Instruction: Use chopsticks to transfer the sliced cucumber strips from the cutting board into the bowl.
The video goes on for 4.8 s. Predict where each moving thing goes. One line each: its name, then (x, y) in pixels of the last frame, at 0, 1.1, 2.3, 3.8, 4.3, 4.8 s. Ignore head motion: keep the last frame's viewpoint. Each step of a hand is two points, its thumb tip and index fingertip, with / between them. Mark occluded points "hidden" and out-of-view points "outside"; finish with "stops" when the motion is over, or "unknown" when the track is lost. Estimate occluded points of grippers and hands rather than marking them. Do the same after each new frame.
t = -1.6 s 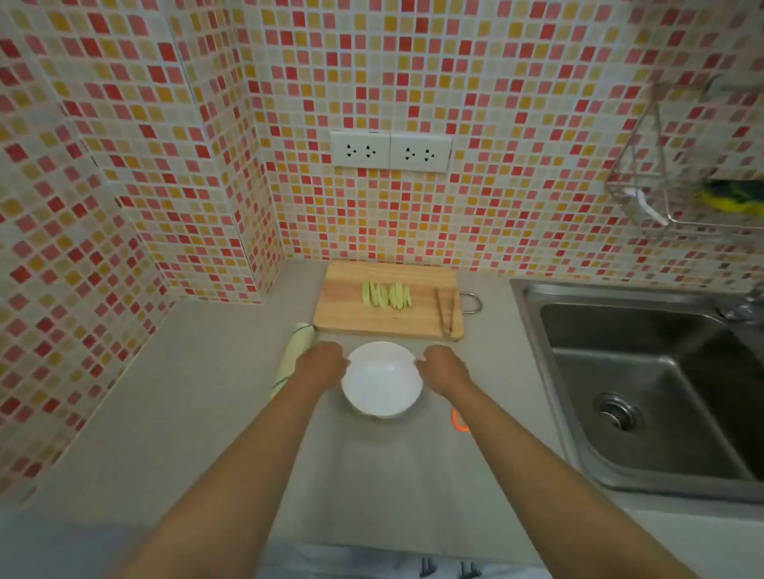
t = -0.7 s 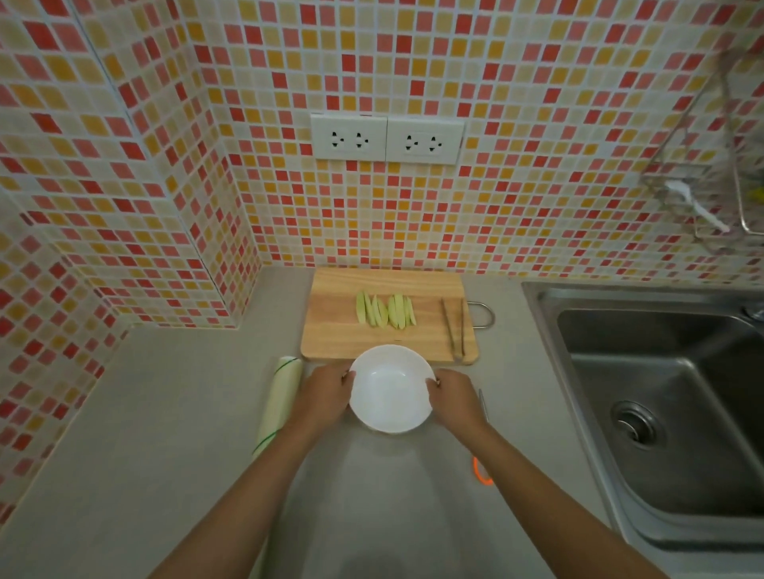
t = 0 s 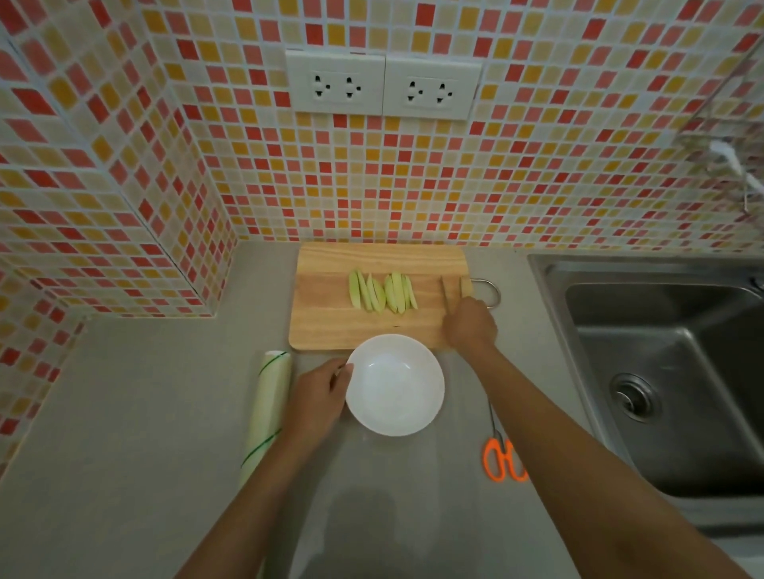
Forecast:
metal tongs: (454, 303) (417, 345) (414, 319) (418, 370) (407, 314) (402, 305)
cucumber strip: (411, 293) (402, 326) (415, 392) stops
cucumber strip: (399, 291) (399, 291) (400, 293) (400, 382) stops
cucumber strip: (390, 294) (390, 294) (390, 294) (396, 338) (377, 392) (377, 392)
left hand: (346, 364)/(355, 364) (346, 370)/(353, 376) (342, 369)/(353, 379) (342, 369)/(354, 381) (343, 367)/(356, 375) (345, 369)/(355, 385)
right hand: (456, 318)/(460, 314) (422, 361)/(439, 379) (424, 335)/(439, 350) (427, 387)/(451, 402) (409, 325)/(426, 341) (408, 318)/(416, 331)

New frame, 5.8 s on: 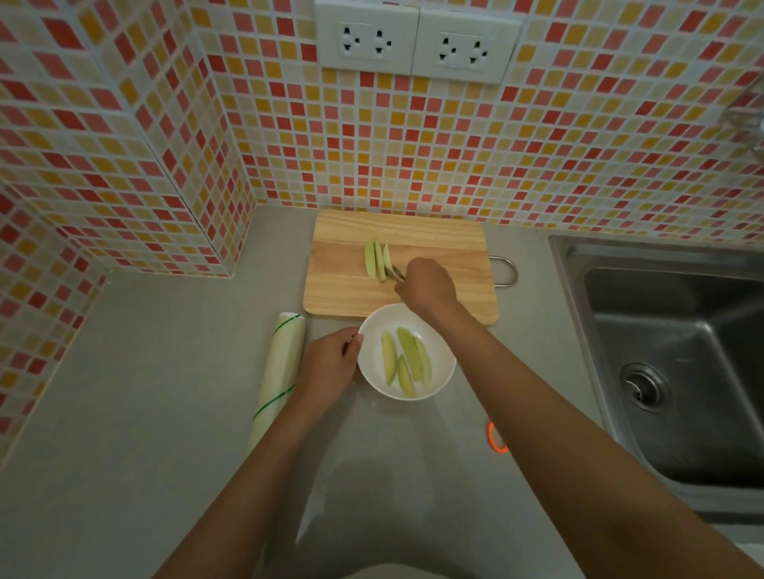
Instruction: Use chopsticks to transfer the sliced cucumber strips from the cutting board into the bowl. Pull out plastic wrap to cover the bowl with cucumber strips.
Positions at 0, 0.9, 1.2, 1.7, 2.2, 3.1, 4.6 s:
white bowl: (407, 352) (406, 352) (406, 352) (405, 351) (404, 354) (407, 350) (405, 425)
metal tongs: (399, 276) (390, 275) (399, 272) (424, 344) (374, 265) (456, 257) (466, 287)
cucumber strip: (388, 261) (405, 363) (405, 363) hidden hidden hidden hidden
cucumber strip: (380, 259) (380, 259) (389, 253) (407, 347) hidden hidden hidden
cucumber strip: (370, 259) (370, 259) (370, 259) (370, 259) (370, 252) (396, 351) hidden
left hand: (357, 332)/(368, 345) (358, 333)/(368, 344) (358, 332)/(367, 345) (357, 333)/(366, 345) (359, 331)/(369, 350) (357, 332)/(370, 346) (352, 414)/(369, 413)
right hand: (404, 285)/(409, 294) (396, 284)/(403, 291) (409, 287)/(417, 296) (430, 357)/(444, 376) (382, 270)/(379, 279) (457, 269)/(469, 282) (456, 419)/(457, 446)

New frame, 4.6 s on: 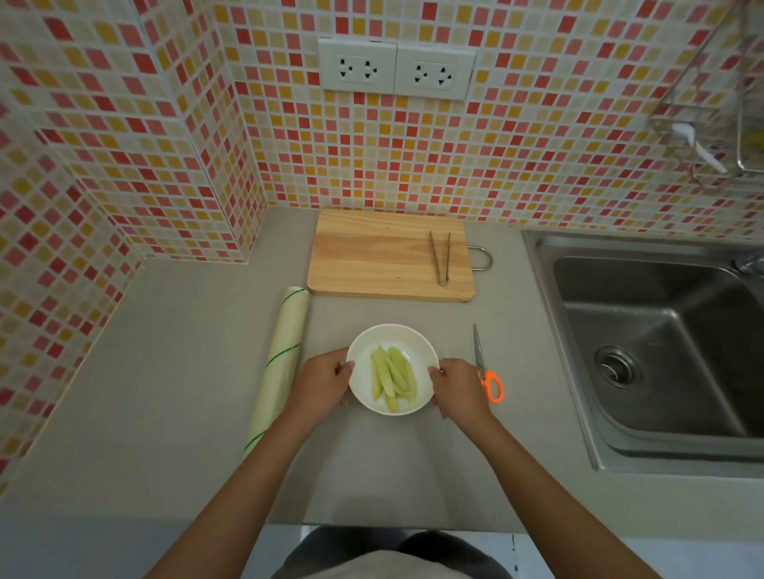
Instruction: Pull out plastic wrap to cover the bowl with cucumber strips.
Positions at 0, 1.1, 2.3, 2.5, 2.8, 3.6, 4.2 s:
roll of plastic wrap: (277, 370) (312, 353) (376, 346) (373, 343) (371, 332) (367, 312) (378, 337)
clear plastic wrap sheet: hidden hidden hidden hidden (404, 323) (400, 319) (411, 354)
left hand: (347, 361)/(362, 362) (324, 327)/(313, 342) (376, 310)/(380, 326) (371, 307)/(377, 324) (367, 297)/(370, 319) (374, 273)/(374, 304) (397, 300)/(397, 324)
right hand: (435, 367)/(435, 388) (396, 329)/(397, 331) (404, 306)/(406, 318) (410, 305)/(408, 321) (412, 318)/(401, 331) (415, 331)/(407, 356) (426, 295)/(413, 316)

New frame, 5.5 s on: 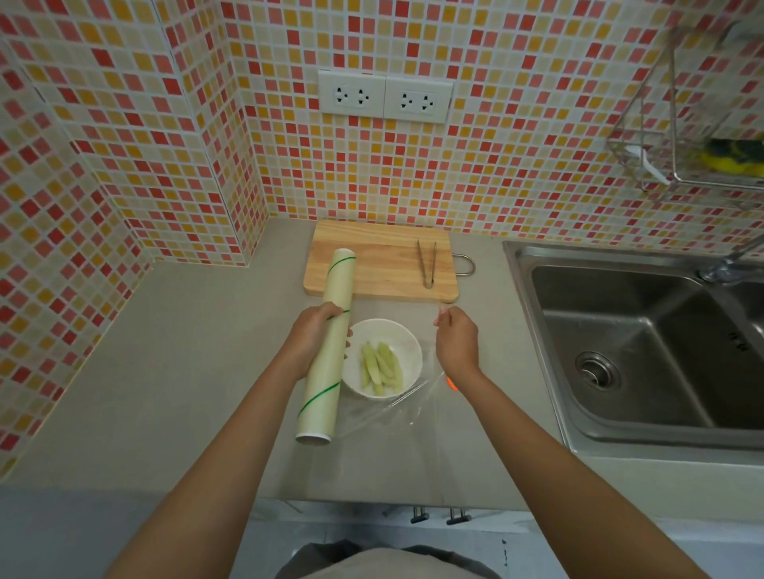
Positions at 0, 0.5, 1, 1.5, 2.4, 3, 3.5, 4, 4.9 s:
roll of plastic wrap: (330, 344) (322, 351) (317, 358) (317, 363) (318, 364) (321, 364) (315, 357) (307, 362) (308, 361)
clear plastic wrap sheet: (390, 364) (387, 366) (386, 366) (382, 375) (383, 374) (378, 371) stops
left hand: (346, 308)/(346, 322) (353, 329)/(336, 327) (332, 330)/(331, 331) (328, 333)/(328, 336) (329, 335)/(327, 334) (329, 332)/(328, 333) (330, 324)/(326, 327) (311, 324)/(317, 335) (319, 326)/(322, 333)
right hand: (448, 308)/(436, 324) (448, 316)/(437, 333) (448, 328)/(440, 346) (438, 337)/(436, 352) (443, 340)/(437, 345) (409, 329)/(400, 322) (412, 333)/(397, 329) (415, 334)/(402, 329) (417, 345)/(415, 334)

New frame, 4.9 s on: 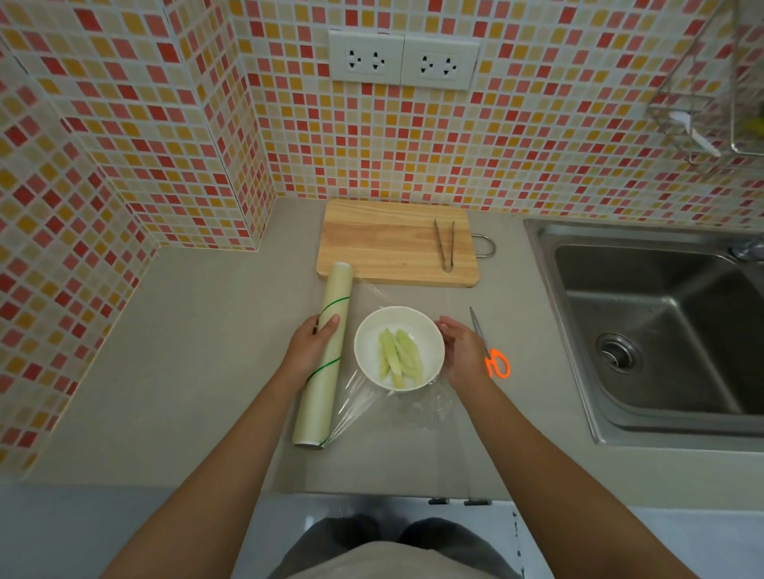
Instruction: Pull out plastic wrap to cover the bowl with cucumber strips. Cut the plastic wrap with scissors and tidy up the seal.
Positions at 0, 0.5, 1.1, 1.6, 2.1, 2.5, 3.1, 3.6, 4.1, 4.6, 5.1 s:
roll of plastic wrap: (326, 351) (326, 349) (328, 354) (327, 350) (322, 347) (322, 344) (322, 343) stops
orange-handled scissors: (488, 350) (484, 351) (494, 361) (498, 378) (399, 447) (328, 538) (291, 524) (282, 503) (284, 489) (295, 476) (296, 470)
left hand: (336, 316)/(339, 322) (334, 312)/(340, 322) (334, 319)/(341, 328) (331, 316)/(337, 324) (327, 313)/(333, 319) (326, 310)/(332, 319) stops
right hand: (439, 333)/(436, 321) (474, 344)/(485, 350) (481, 357)/(508, 359) (478, 364)/(491, 375) (407, 389)/(405, 408) (363, 456)/(365, 516) (325, 451)/(321, 515) (323, 424)/(319, 480) (324, 422)/(322, 473) (330, 421)/(329, 471) (324, 428)/(329, 474)

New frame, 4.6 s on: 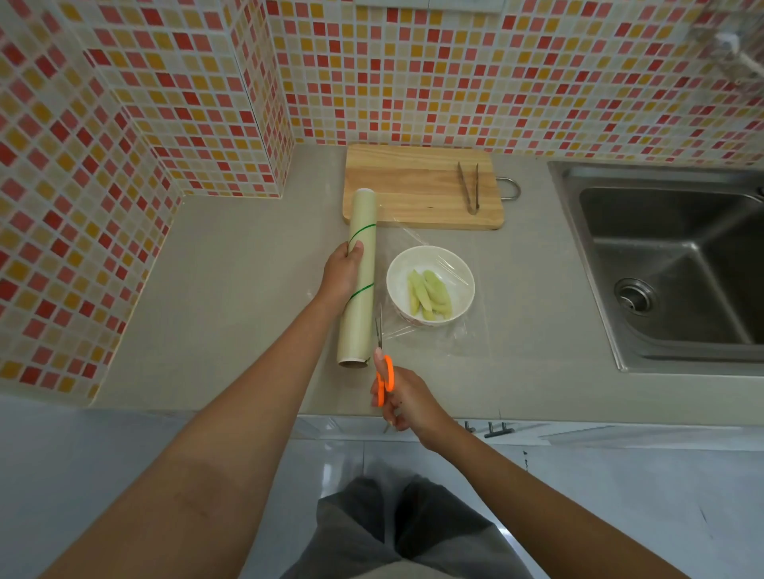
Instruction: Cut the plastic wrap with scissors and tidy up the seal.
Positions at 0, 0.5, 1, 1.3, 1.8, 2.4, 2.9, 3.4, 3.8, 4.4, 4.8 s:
orange-handled scissors: (382, 355) (380, 356) (381, 341) (381, 324) (378, 312) (380, 292) (378, 275) (381, 252) (383, 238) (389, 218) (396, 198)
right hand: (373, 347)/(374, 392) (368, 353)/(374, 394) (369, 337)/(382, 374) (368, 320)/(382, 358) (366, 307)/(383, 345) (368, 286)/(379, 323) (369, 270)/(375, 309) (370, 245)/(378, 282) (371, 232)/(381, 267) (376, 209)/(385, 242) (385, 187)/(389, 226)

